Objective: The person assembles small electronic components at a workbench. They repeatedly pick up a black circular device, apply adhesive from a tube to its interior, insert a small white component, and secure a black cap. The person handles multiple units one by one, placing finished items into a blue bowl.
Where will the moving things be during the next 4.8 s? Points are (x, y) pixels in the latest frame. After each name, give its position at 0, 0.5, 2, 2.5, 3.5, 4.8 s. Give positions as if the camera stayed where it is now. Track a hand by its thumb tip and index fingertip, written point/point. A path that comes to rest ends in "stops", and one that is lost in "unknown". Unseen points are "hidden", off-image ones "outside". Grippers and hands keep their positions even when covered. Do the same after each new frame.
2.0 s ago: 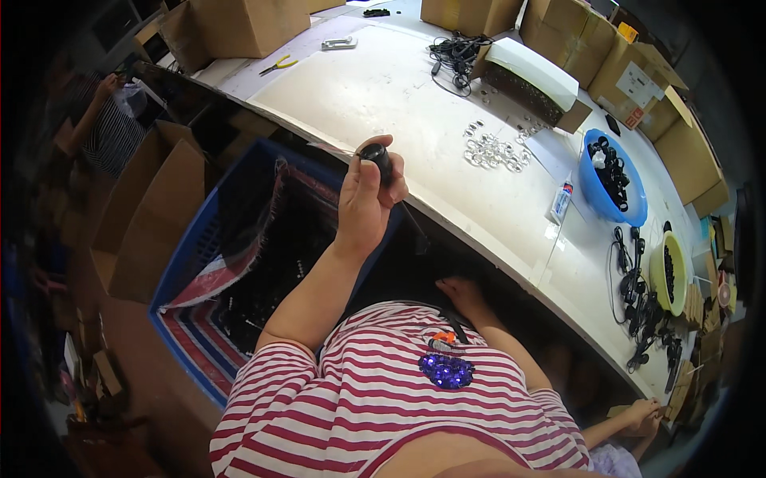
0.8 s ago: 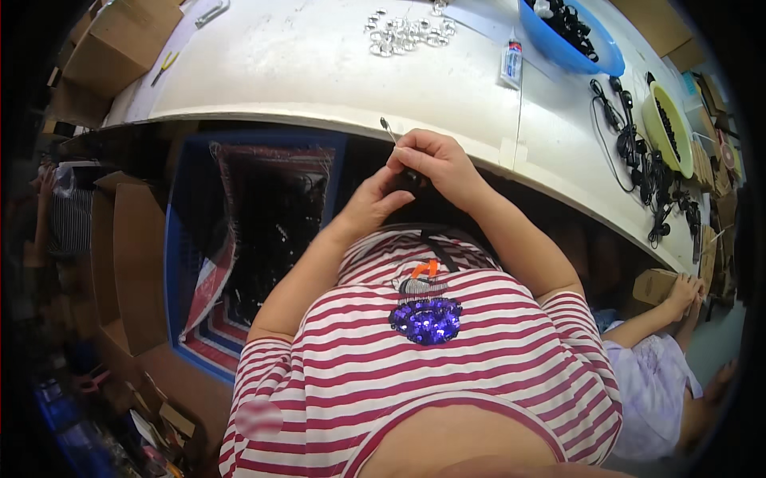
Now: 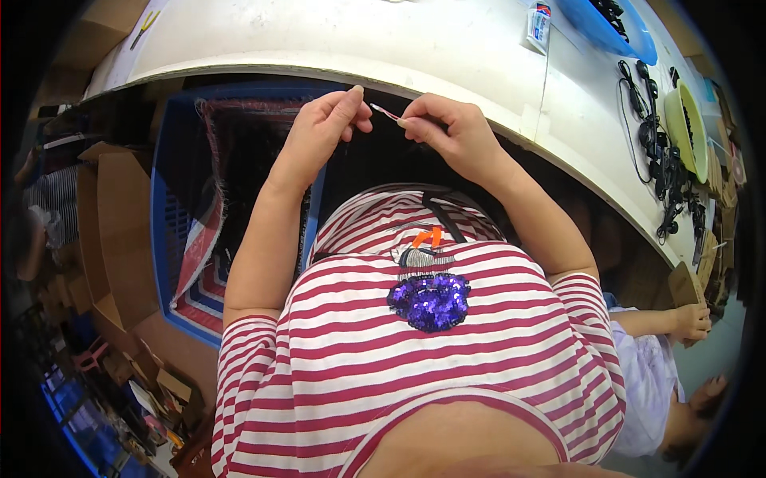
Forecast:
black cylindrical lamp housing with wired LED: (426, 141) (436, 157) hidden hidden (338, 102) (354, 98)
left hand: (365, 97)/(372, 116) (380, 120)/(378, 130) (376, 113)/(381, 117) (375, 116)/(380, 120) (363, 103)/(362, 105) (384, 99)/(378, 105)
right hand: (408, 127)/(408, 125) (402, 127)/(400, 139) (404, 132)/(404, 121) (399, 128)/(399, 120) (410, 135)/(406, 132) (430, 90)/(432, 78)

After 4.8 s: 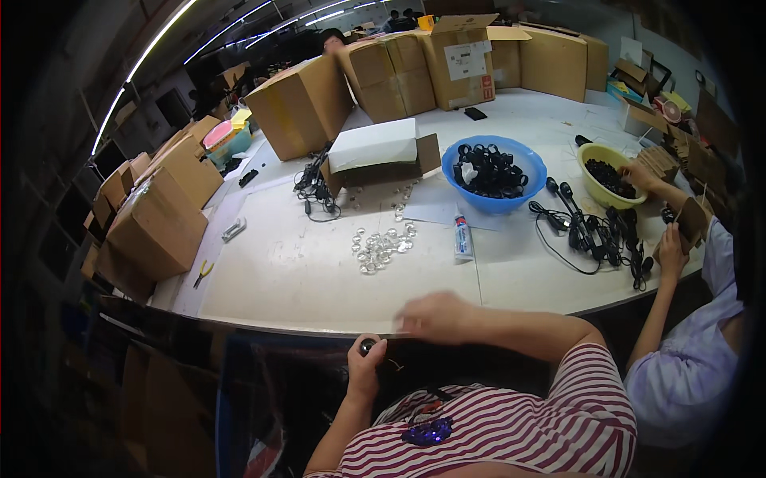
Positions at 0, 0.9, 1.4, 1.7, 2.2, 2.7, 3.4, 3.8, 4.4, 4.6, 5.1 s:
black cylindrical lamp housing with wired LED: (366, 347) (363, 343) (366, 342) (379, 348) (389, 358) (387, 360) (386, 362) (387, 357) (378, 367) (378, 363) (392, 359)
white adhesive tube: (462, 235) (426, 285) (400, 348) (408, 355) (421, 369) (419, 372) (419, 375) (418, 371) (456, 340) (452, 348) (444, 357)
left hand: (384, 342)/(382, 347) (390, 343)/(383, 329) (390, 340)/(389, 330) (402, 348)/(398, 337) (417, 359)/(412, 350) (415, 360)/(411, 354) (412, 363)/(410, 358) (413, 358)/(410, 350) (368, 354)/(389, 367) (396, 360)/(389, 367) (410, 363)/(402, 360)
right hand: (405, 330)/(406, 320) (430, 282)/(428, 273) (407, 344)/(405, 340) (407, 342)/(412, 336) (411, 356)/(421, 353) (409, 358)/(420, 355) (406, 359)/(421, 357) (407, 351)/(421, 352) (438, 318)/(456, 342) (433, 327)/(452, 351) (421, 338)/(438, 360)

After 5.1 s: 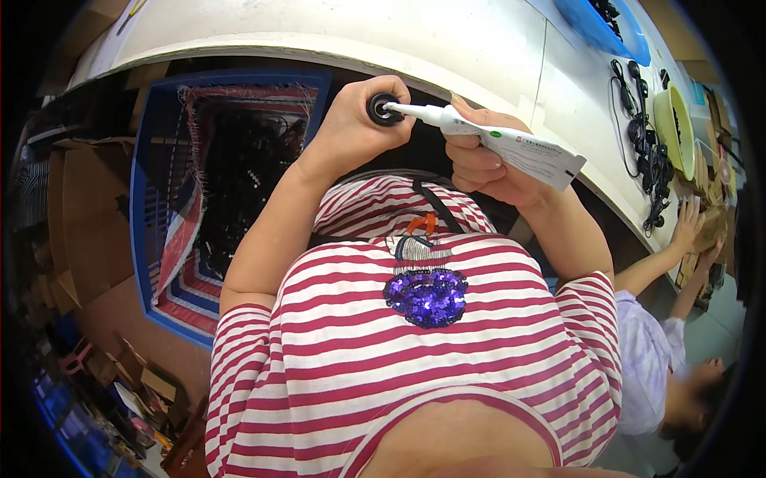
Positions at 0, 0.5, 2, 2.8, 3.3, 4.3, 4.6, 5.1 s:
black cylindrical lamp housing with wired LED: (384, 110) (382, 111) (386, 86) (386, 62) (387, 66) (375, 84) (381, 81) (386, 107)
white adhesive tube: (503, 143) (465, 154) (539, 25) stops
left hand: (412, 125)/(400, 117) (407, 130)/(398, 118) (405, 105)/(404, 70) (405, 83)/(408, 48) (433, 82)/(426, 36) (420, 108)/(420, 58) (401, 100)/(407, 58) (397, 121)/(416, 96)
right hand: (463, 93)/(478, 142) (434, 102)/(425, 135) (525, 6)/(530, 13) (374, 160)/(374, 151) (386, 151)/(384, 148) (373, 166)/(370, 162) (385, 158)/(379, 156) (404, 145)/(400, 141)

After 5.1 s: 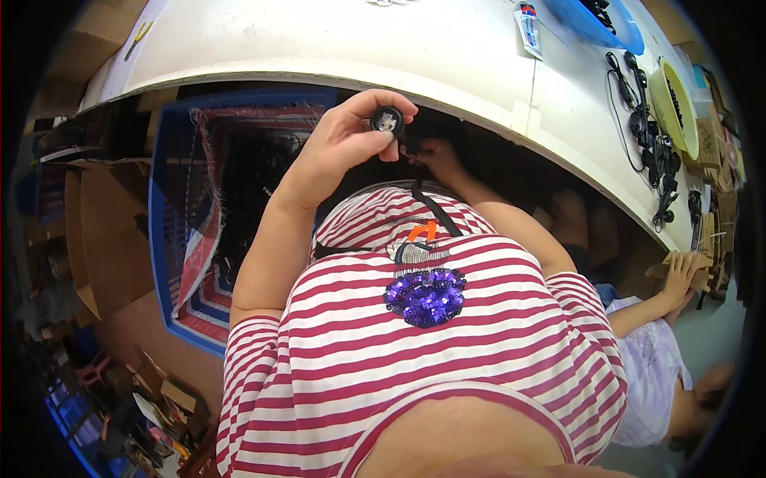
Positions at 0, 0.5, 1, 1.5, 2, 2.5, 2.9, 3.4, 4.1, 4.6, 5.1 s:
black cylindrical lamp housing with wired LED: (387, 122) (387, 128) (400, 121) (344, 93) (359, 88) (390, 89) (399, 100) (375, 94) (380, 98) (378, 110) (398, 102)
small clear lens: hidden hidden hidden hidden (453, 9) (401, 73) (407, 86) (375, 91) (380, 93) (379, 107) (402, 94)
black ring cap: hidden hidden hidden hidden hidden hidden hidden outside outside (462, 31) (428, 60)
left hand: (390, 138)/(408, 111) (385, 128)/(407, 123) (398, 137)/(418, 110) (335, 111)/(363, 77) (350, 105)/(374, 73) (387, 106)/(401, 98) (397, 122)/(405, 109) (377, 112)/(390, 96) (384, 106)/(395, 101) (381, 131)/(396, 111) (396, 124)/(406, 108)
right hand: (410, 156)/(406, 153) (409, 158)/(405, 150) (413, 163)/(406, 161) (448, 18)/(450, 12) (457, 12)/(463, 7) (420, 80)/(405, 62) (428, 98)/(409, 75) outside outside (482, 39)/(470, 22) (442, 73)/(420, 43)

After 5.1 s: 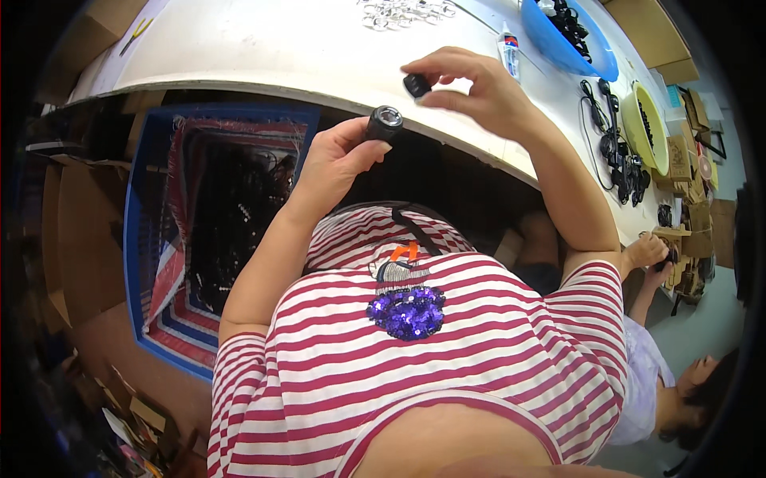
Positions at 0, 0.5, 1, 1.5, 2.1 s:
black cylindrical lamp housing with wired LED: (384, 123) (388, 134) (395, 137) (409, 134) (342, 74)
black ring cap: (416, 85) (399, 125) (410, 128) (423, 122) (340, 62)
left hand: (382, 144)/(391, 130) (390, 154)/(397, 137) (398, 156)/(403, 136) (407, 152)/(408, 132) (357, 98)/(367, 90)
right hand: (429, 98)/(410, 68) (411, 139)/(390, 109) (420, 147)/(411, 112) (421, 139)/(422, 111) (394, 115)/(374, 87)

